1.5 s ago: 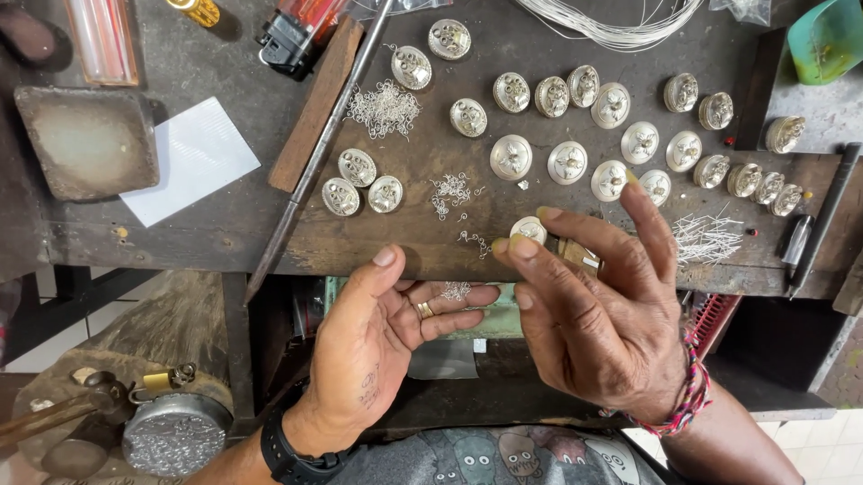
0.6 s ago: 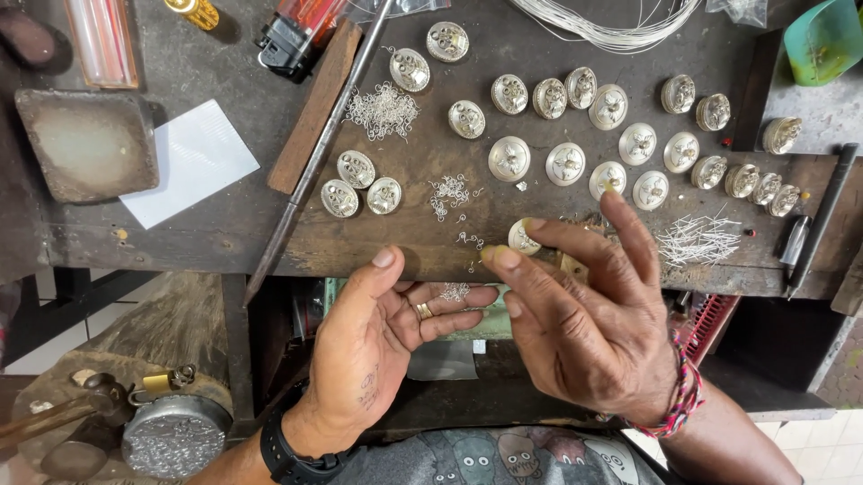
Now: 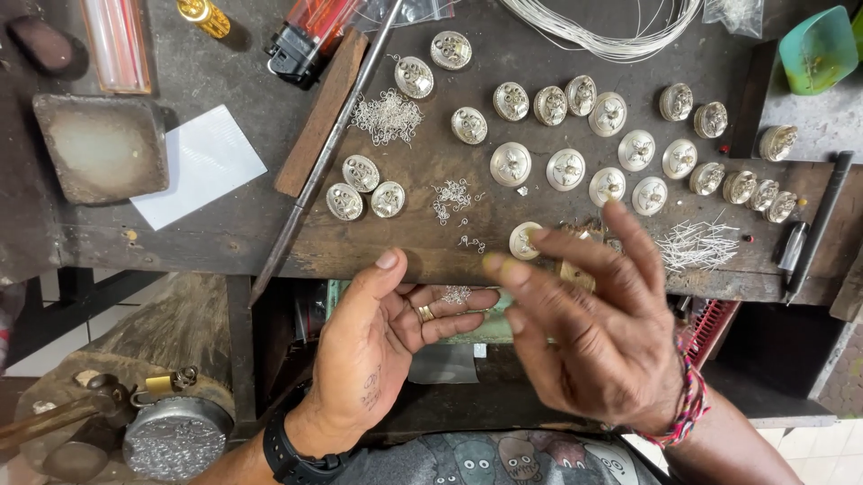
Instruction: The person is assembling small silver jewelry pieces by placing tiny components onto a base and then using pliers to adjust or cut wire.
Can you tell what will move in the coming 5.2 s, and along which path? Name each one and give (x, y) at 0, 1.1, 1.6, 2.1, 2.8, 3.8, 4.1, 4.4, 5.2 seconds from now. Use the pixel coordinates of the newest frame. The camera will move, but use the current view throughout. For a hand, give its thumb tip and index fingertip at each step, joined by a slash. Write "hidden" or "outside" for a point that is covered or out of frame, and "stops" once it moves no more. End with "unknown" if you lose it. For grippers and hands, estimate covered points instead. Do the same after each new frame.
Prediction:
right hand: (522, 304)/(507, 272) (512, 315)/(483, 287) (501, 289)/(484, 250) (518, 289)/(499, 263) (513, 324)/(489, 303) (521, 292)/(515, 245) (512, 293)/(496, 256) (520, 288)/(501, 252) (504, 292)/(477, 255)

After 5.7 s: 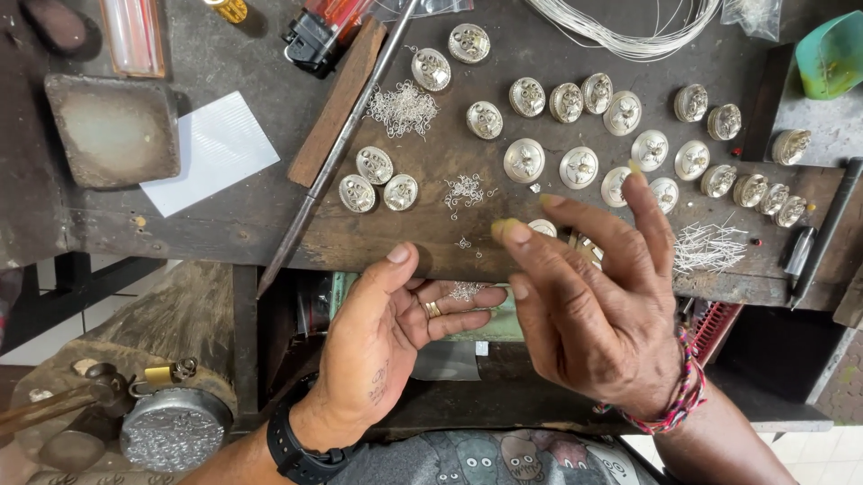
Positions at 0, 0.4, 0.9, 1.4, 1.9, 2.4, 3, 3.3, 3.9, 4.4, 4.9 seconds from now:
left hand: (409, 253)/(404, 299) (409, 253)/(404, 298) (407, 252)/(420, 292) (409, 253)/(438, 274) (407, 250)/(469, 243) (408, 248)/(466, 246) (407, 254)/(422, 281) (407, 255)/(443, 256) (405, 259)/(435, 272) (405, 257)/(429, 284) (403, 258)/(441, 272)
right hand: (530, 275)/(513, 234) (528, 275)/(514, 236) (535, 275)/(530, 232) (504, 277)/(478, 243) (555, 280)/(502, 247) (552, 292)/(507, 262) (498, 298)/(470, 264) (509, 334)/(478, 300) (490, 279)/(462, 230) (501, 263)/(462, 221) (484, 290)/(459, 241)

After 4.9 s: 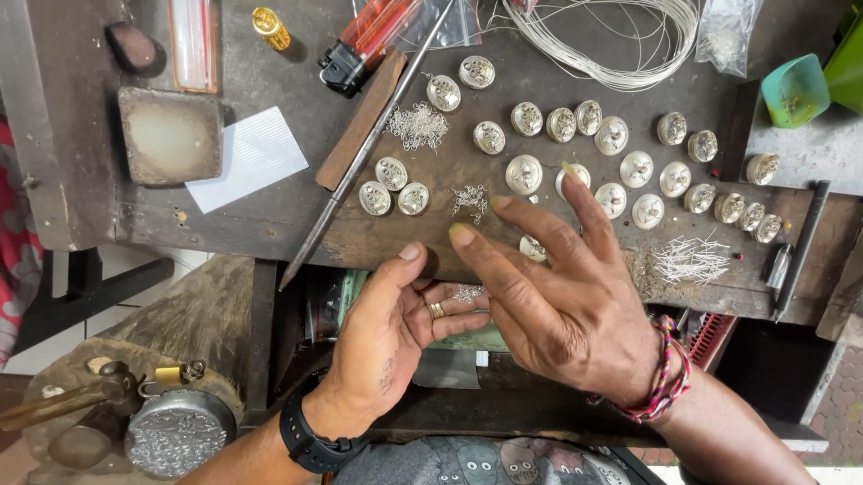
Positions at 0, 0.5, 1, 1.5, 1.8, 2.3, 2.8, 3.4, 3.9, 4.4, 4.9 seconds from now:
left hand: (416, 253)/(450, 267) (418, 251)/(467, 244) (419, 251)/(466, 259) (421, 249)/(460, 244) (421, 250)/(478, 254) (419, 251)/(478, 245) (420, 249)/(470, 253) (422, 246)/(458, 249) (422, 247)/(479, 243) (420, 245)/(477, 244) (420, 246)/(463, 242)
right hand: (489, 279)/(469, 231) (519, 318)/(504, 282) (516, 265)/(489, 225) (509, 313)/(491, 276) (531, 267)/(538, 214) (534, 282)/(522, 238) (531, 276)/(519, 236) (514, 277)/(492, 239) (545, 273)/(521, 236) (536, 283)/(515, 256) (523, 307)/(497, 277)

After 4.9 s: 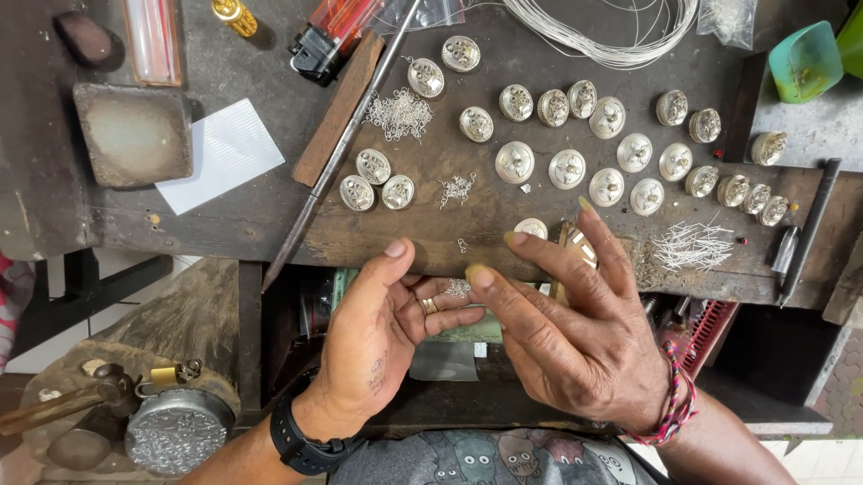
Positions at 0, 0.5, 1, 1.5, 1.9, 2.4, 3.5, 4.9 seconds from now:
left hand: (405, 244)/(451, 238) (404, 248)/(443, 241) (404, 250)/(430, 280) (403, 246)/(462, 253) (404, 245)/(461, 245) (406, 245)/(446, 257) (403, 245)/(429, 271) (407, 245)/(453, 252)
right hand: (513, 306)/(484, 277) (498, 302)/(473, 266) (490, 267)/(485, 206) (517, 275)/(508, 230) (524, 277)/(505, 241) (506, 266)/(496, 230) (525, 271)/(492, 241) (544, 266)/(530, 228)

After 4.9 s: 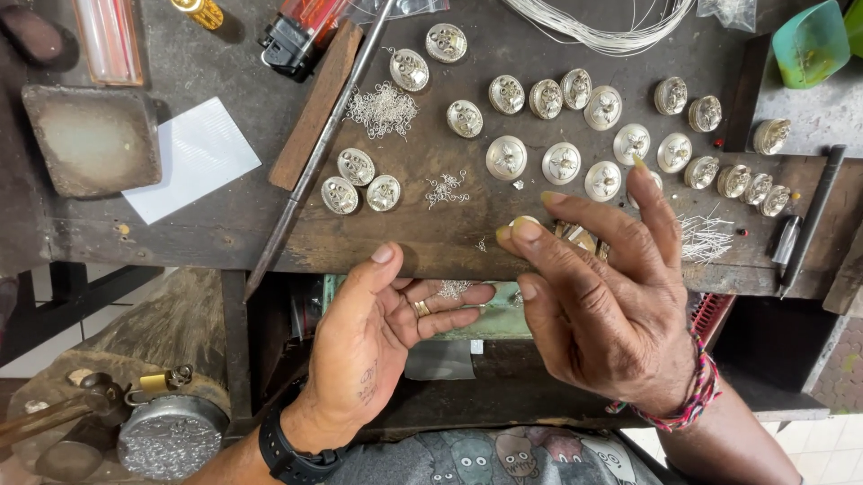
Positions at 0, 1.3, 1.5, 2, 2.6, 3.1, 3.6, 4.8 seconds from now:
left hand: (393, 252)/(443, 257) (392, 247)/(414, 280) (394, 248)/(404, 283) (393, 246)/(451, 250) (391, 253)/(446, 243) (393, 252)/(425, 288) (394, 251)/(396, 296) (386, 251)/(445, 235)
right hand: (539, 273)/(523, 233) (537, 261)/(532, 222) (538, 263)/(528, 226) (528, 268)/(516, 233) (497, 305)/(479, 279) (506, 235)/(495, 175) (516, 218)/(489, 172) (507, 324)/(479, 292)

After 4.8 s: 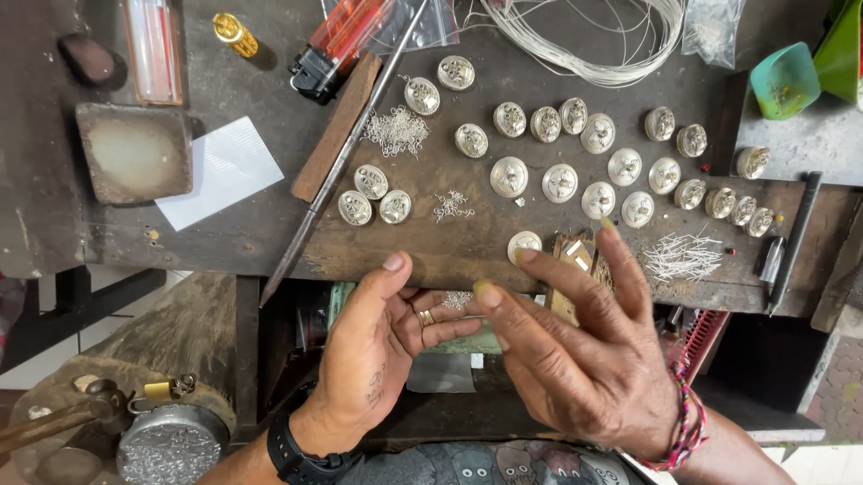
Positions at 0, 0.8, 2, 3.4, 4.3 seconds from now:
left hand: (400, 260)/(453, 247) (403, 261)/(413, 300) (405, 260)/(451, 273) (406, 259)/(423, 287) (408, 258)/(445, 272)
right hand: (512, 328)/(487, 297) (521, 261)/(505, 214) (526, 275)/(503, 233) (547, 266)/(523, 227) (537, 267)/(507, 232)

